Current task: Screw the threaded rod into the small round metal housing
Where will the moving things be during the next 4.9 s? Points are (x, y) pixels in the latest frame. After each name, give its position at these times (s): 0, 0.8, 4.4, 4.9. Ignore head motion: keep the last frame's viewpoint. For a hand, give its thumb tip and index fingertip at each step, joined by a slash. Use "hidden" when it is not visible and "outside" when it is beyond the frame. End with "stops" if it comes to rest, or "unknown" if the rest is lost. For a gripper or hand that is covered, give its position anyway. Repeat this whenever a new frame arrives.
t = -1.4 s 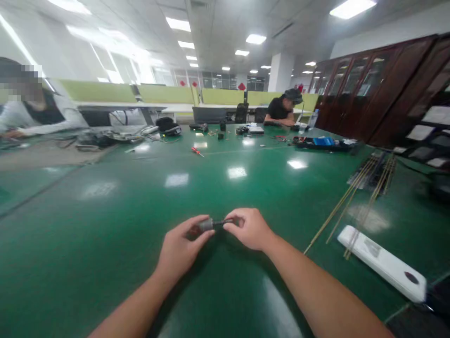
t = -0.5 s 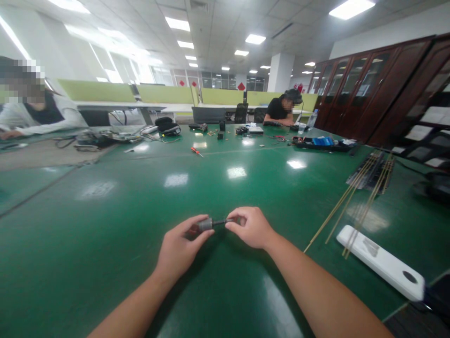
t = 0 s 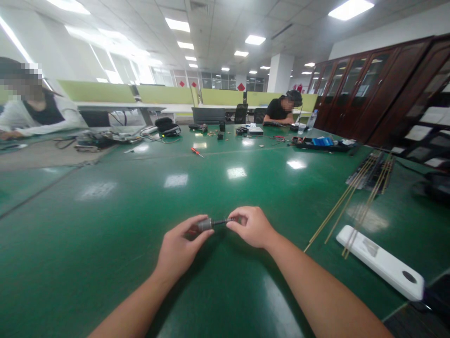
right hand: (229, 225)/(228, 223) (231, 224)/(230, 222) (224, 246)/(219, 242) (224, 248)/(219, 243)

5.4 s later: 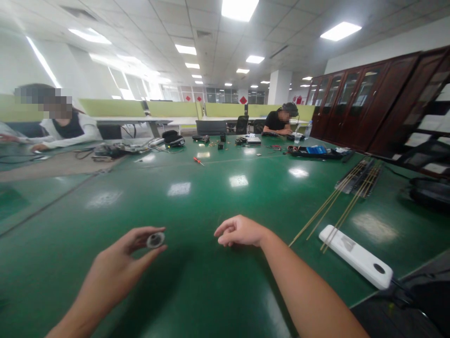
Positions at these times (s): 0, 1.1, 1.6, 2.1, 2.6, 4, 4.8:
right hand: (219, 244)/(216, 237) (221, 249)/(217, 237) (221, 249)/(217, 243) (220, 247)/(218, 244) (221, 248)/(219, 245) stops

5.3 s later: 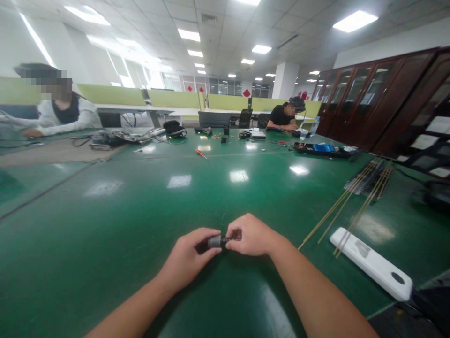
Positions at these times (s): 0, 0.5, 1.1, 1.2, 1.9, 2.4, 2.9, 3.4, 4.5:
right hand: (229, 247)/(228, 244) (229, 246)/(228, 244) (232, 245)/(230, 243) (232, 244)/(230, 243) (233, 242)/(232, 241) (233, 241)/(233, 241) (234, 241)/(233, 240) stops

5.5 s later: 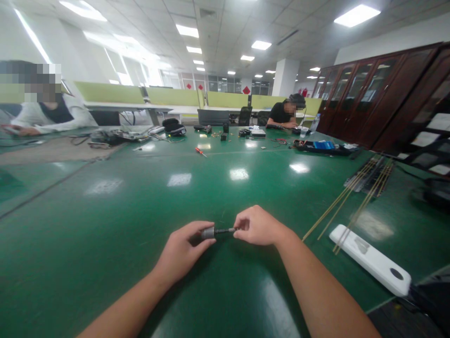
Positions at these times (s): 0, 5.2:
left hand: (212, 239)/(213, 227) (153, 231)/(141, 217)
right hand: (236, 236)/(235, 235) (237, 236)/(229, 224)

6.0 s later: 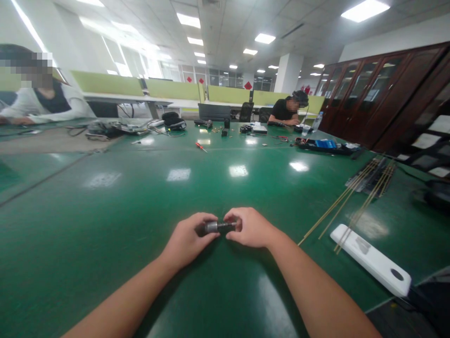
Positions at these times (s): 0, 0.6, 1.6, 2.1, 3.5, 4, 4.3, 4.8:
right hand: (228, 238)/(226, 224) (226, 236)/(223, 233) (225, 234)/(225, 233) (226, 234)/(225, 233) (228, 234)/(228, 231) (230, 232)/(230, 230) stops

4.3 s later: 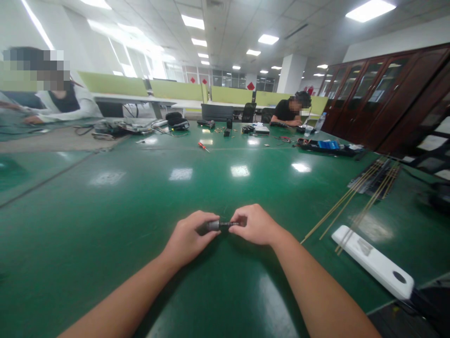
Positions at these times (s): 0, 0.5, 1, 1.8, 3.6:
left hand: (216, 231)/(218, 221) (216, 231)/(218, 220) (215, 229)/(217, 218) (214, 228)/(215, 218) (192, 268)/(196, 229)
right hand: (232, 230)/(233, 228) (232, 229)/(233, 227) (234, 228)/(235, 226) (237, 227)/(237, 224) (234, 248)/(227, 237)

